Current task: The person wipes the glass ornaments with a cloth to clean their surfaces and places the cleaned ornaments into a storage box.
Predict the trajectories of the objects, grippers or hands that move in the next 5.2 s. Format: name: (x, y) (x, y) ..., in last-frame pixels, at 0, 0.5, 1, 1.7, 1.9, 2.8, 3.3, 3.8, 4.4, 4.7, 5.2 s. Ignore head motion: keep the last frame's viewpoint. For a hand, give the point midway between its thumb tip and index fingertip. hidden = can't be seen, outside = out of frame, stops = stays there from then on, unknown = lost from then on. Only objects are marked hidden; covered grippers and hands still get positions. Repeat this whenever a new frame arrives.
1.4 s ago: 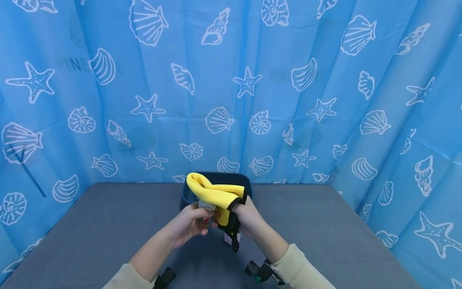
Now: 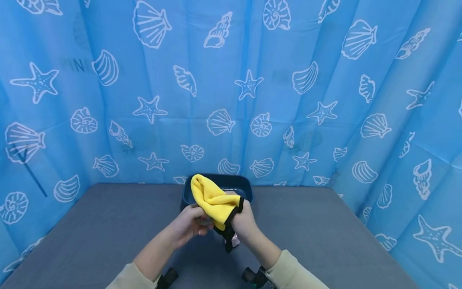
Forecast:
yellow cloth with black trim: (217, 201) (230, 193) (215, 198) (228, 192) (230, 191) (225, 190) (229, 189) (215, 197) (215, 198) (223, 192) (226, 188)
left hand: (215, 214) (214, 203) (213, 199) (215, 203) (211, 198) (214, 199) (213, 197) (210, 197) (215, 199) (216, 198) (210, 193)
right hand: (222, 201) (235, 193) (222, 200) (232, 190) (233, 188) (229, 188) (233, 190) (222, 193) (221, 198) (226, 189) (231, 185)

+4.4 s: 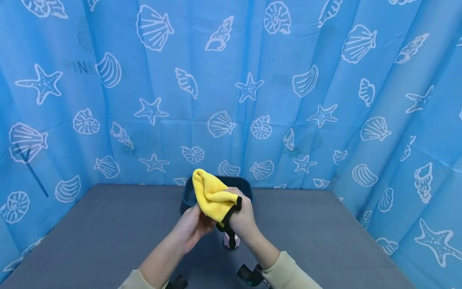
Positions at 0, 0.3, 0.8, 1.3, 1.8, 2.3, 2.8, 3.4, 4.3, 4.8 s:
yellow cloth with black trim: (215, 198) (223, 192) (226, 188) (218, 194) (229, 189) (215, 197) (213, 198) (210, 200) (218, 196) (229, 192)
left hand: (215, 200) (216, 199) (210, 194) (217, 196) (218, 198) (213, 196) (215, 198) (210, 195) (208, 192) (211, 199)
right hand: (221, 198) (226, 190) (231, 186) (224, 194) (235, 184) (221, 197) unknown

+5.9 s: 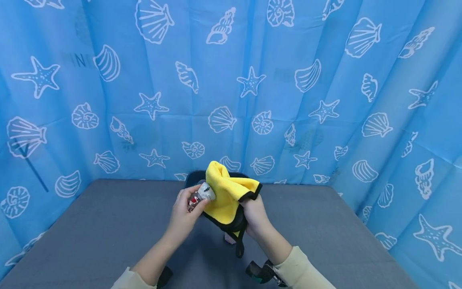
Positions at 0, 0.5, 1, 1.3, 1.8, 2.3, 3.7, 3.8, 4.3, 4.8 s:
yellow cloth with black trim: (230, 193) (228, 196) (226, 195) (232, 193) (255, 190) (265, 192) (274, 199) stops
snow globe with white base: (201, 197) (202, 197) (205, 199) (205, 194) (207, 187) (213, 187) (222, 191) stops
left hand: (210, 194) (212, 195) (215, 196) (215, 192) (214, 185) (218, 183) (228, 188) (227, 188) (225, 184) (219, 181)
right hand: (235, 188) (235, 193) (232, 194) (240, 188) (266, 183) (274, 184) (283, 191) stops

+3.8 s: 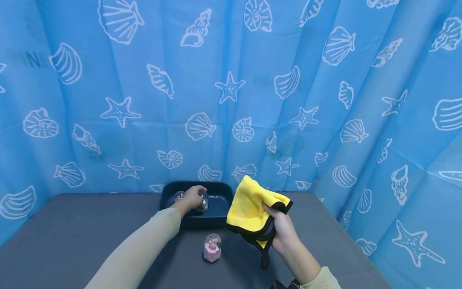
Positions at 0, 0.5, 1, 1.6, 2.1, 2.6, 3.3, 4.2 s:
yellow cloth with black trim: (256, 210) (254, 212) (255, 210) (257, 210) (254, 212) (251, 211) (253, 206) (212, 200)
snow globe with pink base: (212, 248) (212, 248) (212, 248) (212, 248) (212, 248) (212, 247) (205, 238) (188, 208)
left hand: (207, 198) (205, 194) (198, 191) (193, 215) (204, 235) (218, 244) (213, 236) (201, 200)
right hand: (264, 201) (263, 203) (265, 202) (268, 201) (265, 203) (262, 202) (263, 199) (220, 197)

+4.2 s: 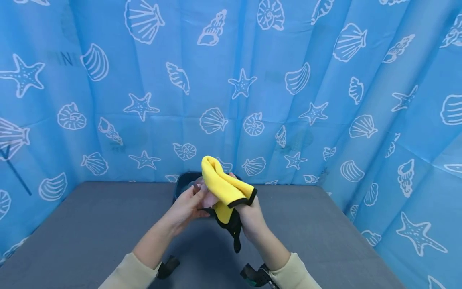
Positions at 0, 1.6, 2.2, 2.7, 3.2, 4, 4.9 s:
yellow cloth with black trim: (226, 189) (207, 201) (226, 190) (213, 195) (218, 192) (217, 200) (219, 192)
snow globe with pink base: (205, 195) hidden (208, 211) (207, 211) (206, 211) (198, 209) (204, 210)
left hand: (216, 189) (220, 216) (220, 210) (211, 196) (215, 201) (208, 197) (213, 198)
right hand: (233, 186) (212, 200) (230, 184) (218, 191) (222, 189) (223, 196) (223, 192)

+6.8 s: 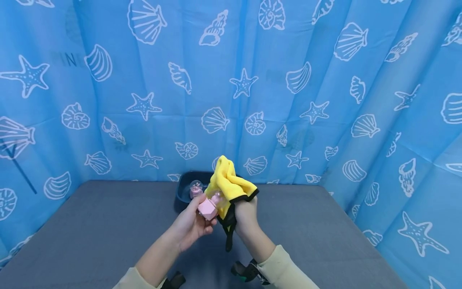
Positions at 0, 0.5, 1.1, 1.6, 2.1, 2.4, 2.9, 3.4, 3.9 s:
yellow cloth with black trim: (230, 186) (229, 189) (224, 188) (230, 189) (226, 189) (233, 185) (223, 195) (226, 193) (227, 194)
right hand: (234, 181) (233, 181) (227, 185) (233, 181) (227, 188) (235, 181) (226, 195) (228, 189) (230, 191)

